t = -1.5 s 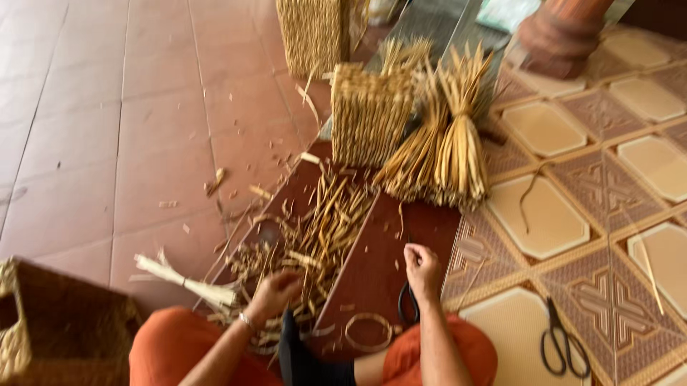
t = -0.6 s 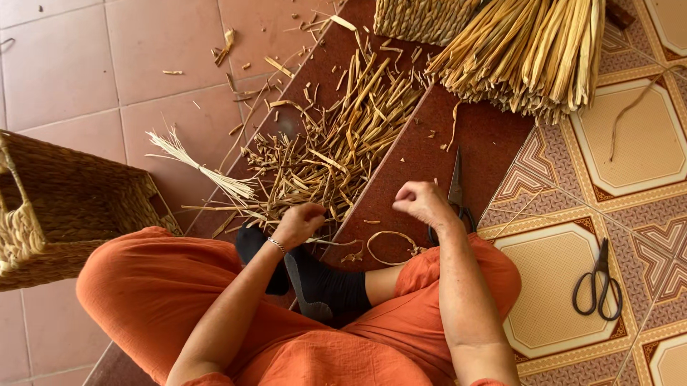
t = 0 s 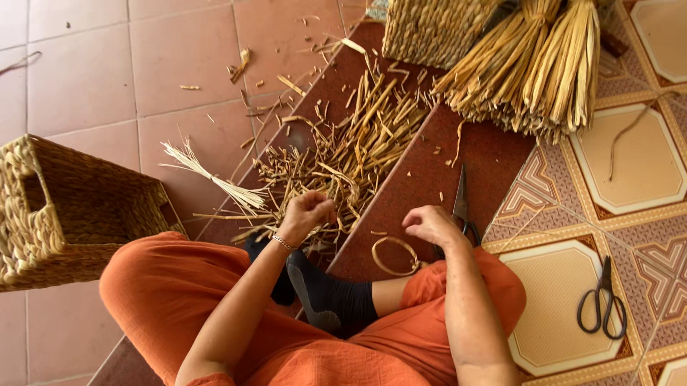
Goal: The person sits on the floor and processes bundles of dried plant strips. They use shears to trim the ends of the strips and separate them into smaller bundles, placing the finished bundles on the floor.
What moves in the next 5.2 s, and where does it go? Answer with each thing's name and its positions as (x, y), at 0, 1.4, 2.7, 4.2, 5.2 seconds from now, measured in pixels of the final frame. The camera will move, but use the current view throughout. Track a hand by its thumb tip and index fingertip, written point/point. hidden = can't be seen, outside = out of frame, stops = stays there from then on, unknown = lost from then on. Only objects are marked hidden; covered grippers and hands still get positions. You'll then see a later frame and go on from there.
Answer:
black shears: (462, 211) (456, 187) (450, 192) stops
loose bunch of dried plant strips: hidden hidden hidden (355, 136) (374, 134)
left hand: (335, 199)/(336, 202) (340, 186)/(339, 175) (309, 159)/(308, 151) (361, 145)/(345, 133) (369, 160)/(374, 152)
right hand: (406, 227)/(405, 219) (445, 193)/(476, 184) (430, 200)/(461, 186) (435, 170)/(426, 166) (429, 159)/(417, 157)

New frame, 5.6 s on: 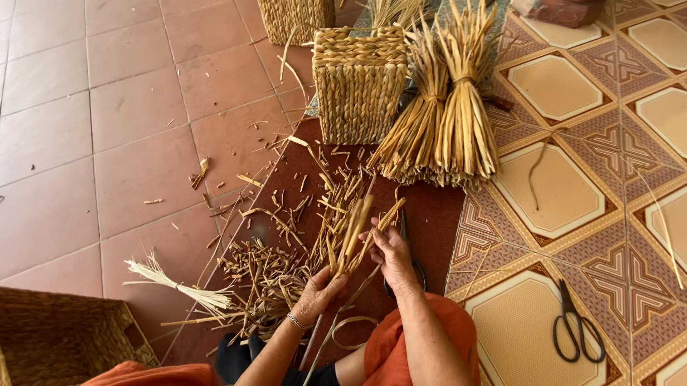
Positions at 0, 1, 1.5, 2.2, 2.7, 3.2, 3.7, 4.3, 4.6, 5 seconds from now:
loose bunch of dried plant strips: (350, 249) (368, 254) (370, 263) (376, 265) (370, 260) (371, 256) (364, 254) (355, 243) (354, 241) (352, 237)
left hand: (348, 275)/(351, 269) (363, 271)/(358, 242) (346, 281)/(348, 247) (382, 315)/(388, 304) (357, 260)/(356, 255) (362, 255)/(359, 247) (358, 245)/(363, 241) (358, 233)/(356, 225) (356, 229)/(354, 229) (350, 231)/(353, 229)
right hand: (372, 229)/(369, 220) (368, 235)/(366, 226) (371, 229)/(358, 227) (379, 230)/(373, 230) (369, 239)/(362, 234) (371, 234)/(361, 225) (373, 232)/(355, 225) (361, 238)/(349, 230) (352, 244)/(343, 240) (349, 247)/(340, 246)

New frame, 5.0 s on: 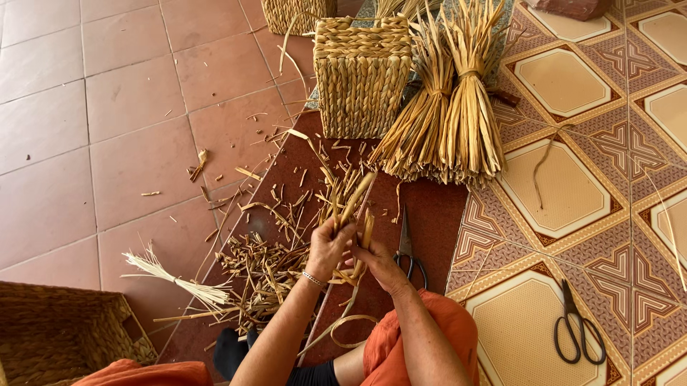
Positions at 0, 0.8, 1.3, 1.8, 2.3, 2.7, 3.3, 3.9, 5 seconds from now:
loose bunch of dried plant strips: (352, 234) (369, 240) (376, 242) (491, 320) (389, 277) (394, 275) (395, 269) (378, 253) (402, 270)
left hand: (351, 227)/(354, 226) (363, 239)/(365, 228) (376, 251)/(372, 234) (299, 305)/(297, 294) (305, 237)/(308, 237) (339, 187)/(331, 172) (323, 162)/(320, 158) (339, 276)/(365, 255) (335, 231)/(329, 221)
right hand: (350, 244)/(340, 243) (363, 233)/(357, 228) (376, 232)/(370, 217) (607, 266)/(597, 278) (418, 220)/(406, 231) (395, 239)/(386, 241) (390, 242)/(382, 244) (404, 216)/(387, 206) (421, 221)/(406, 220)

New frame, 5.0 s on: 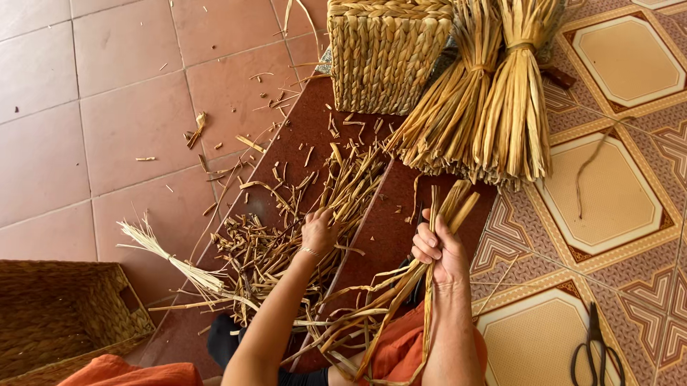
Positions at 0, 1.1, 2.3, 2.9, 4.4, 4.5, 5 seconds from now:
loose bunch of dried plant strips: (413, 273) (385, 264) (411, 274) (406, 269) (388, 263) (383, 268) (390, 277)
left hand: (342, 219)/(336, 205) (359, 233)/(364, 222) (301, 286)/(292, 295) (340, 234)/(333, 231) (326, 245)/(326, 240) (333, 232)/(333, 226) (318, 161)/(321, 155)
right hand: (441, 220)/(423, 217) (389, 212)/(377, 212) (444, 214)/(433, 219) (420, 215)/(412, 222) (404, 216)/(402, 221) (385, 222)/(387, 223) (382, 226)/(380, 229)

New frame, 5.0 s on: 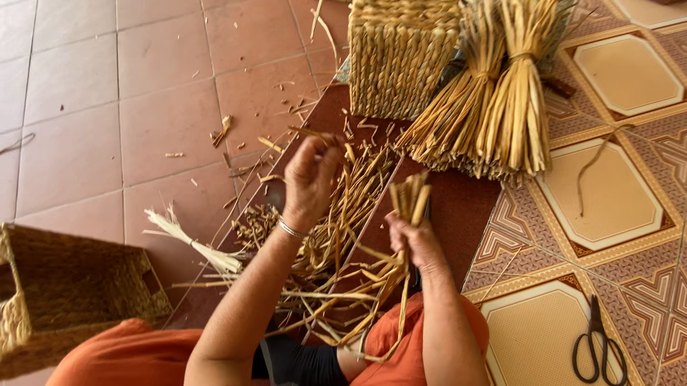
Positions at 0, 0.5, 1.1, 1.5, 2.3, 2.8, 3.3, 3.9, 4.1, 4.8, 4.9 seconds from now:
loose bunch of dried plant strips: (399, 266) (442, 265) (451, 263) (437, 242) (384, 263) (391, 250) (381, 261) (368, 260) (363, 268) (323, 271) (313, 304)
left hand: (338, 149)/(341, 143) (315, 244)/(317, 241) (306, 250)/(309, 252) (288, 264)/(282, 265) (337, 234)/(341, 217) (344, 305)/(346, 293) (335, 290)/(335, 261) (367, 233)/(367, 219) (370, 264)/(377, 226) (356, 278)/(356, 245) (352, 277)/(358, 243)
right hand: (393, 217)/(391, 221) (479, 214)/(467, 217) (486, 211)/(474, 213) (487, 195)/(475, 199) (392, 212)/(368, 207) (410, 213)/(398, 202) (394, 227)/(378, 220) (367, 242)/(357, 238) (359, 268)/(350, 254) (287, 275)/(284, 206) (263, 290)/(264, 225)

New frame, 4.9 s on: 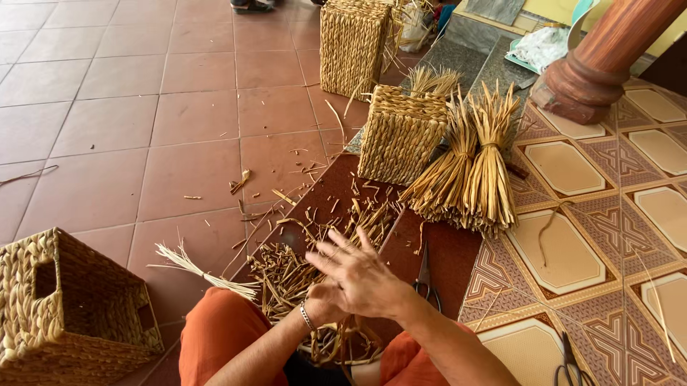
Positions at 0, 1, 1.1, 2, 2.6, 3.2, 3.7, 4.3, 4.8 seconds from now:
loose bunch of dried plant strips: (338, 322) (358, 285) (356, 285) (356, 293) (354, 284) (254, 244) (171, 260) (125, 162) (290, 175)
left hand: (373, 299)/(379, 270) (343, 261)/(337, 242) (340, 255)/(334, 246) (344, 262)/(336, 253) (336, 267)/(326, 223) (249, 225)/(258, 230) (73, 248)/(107, 250) (36, 89)/(44, 92) (304, 150)/(299, 137)
right hand: (316, 288)/(311, 244) (346, 298)/(345, 294) (344, 300)/(344, 295) (342, 309)/(341, 302) (337, 295)/(338, 300) (313, 302)/(314, 293) (347, 287)/(355, 283) (354, 292)/(367, 268) (298, 270)/(324, 193)

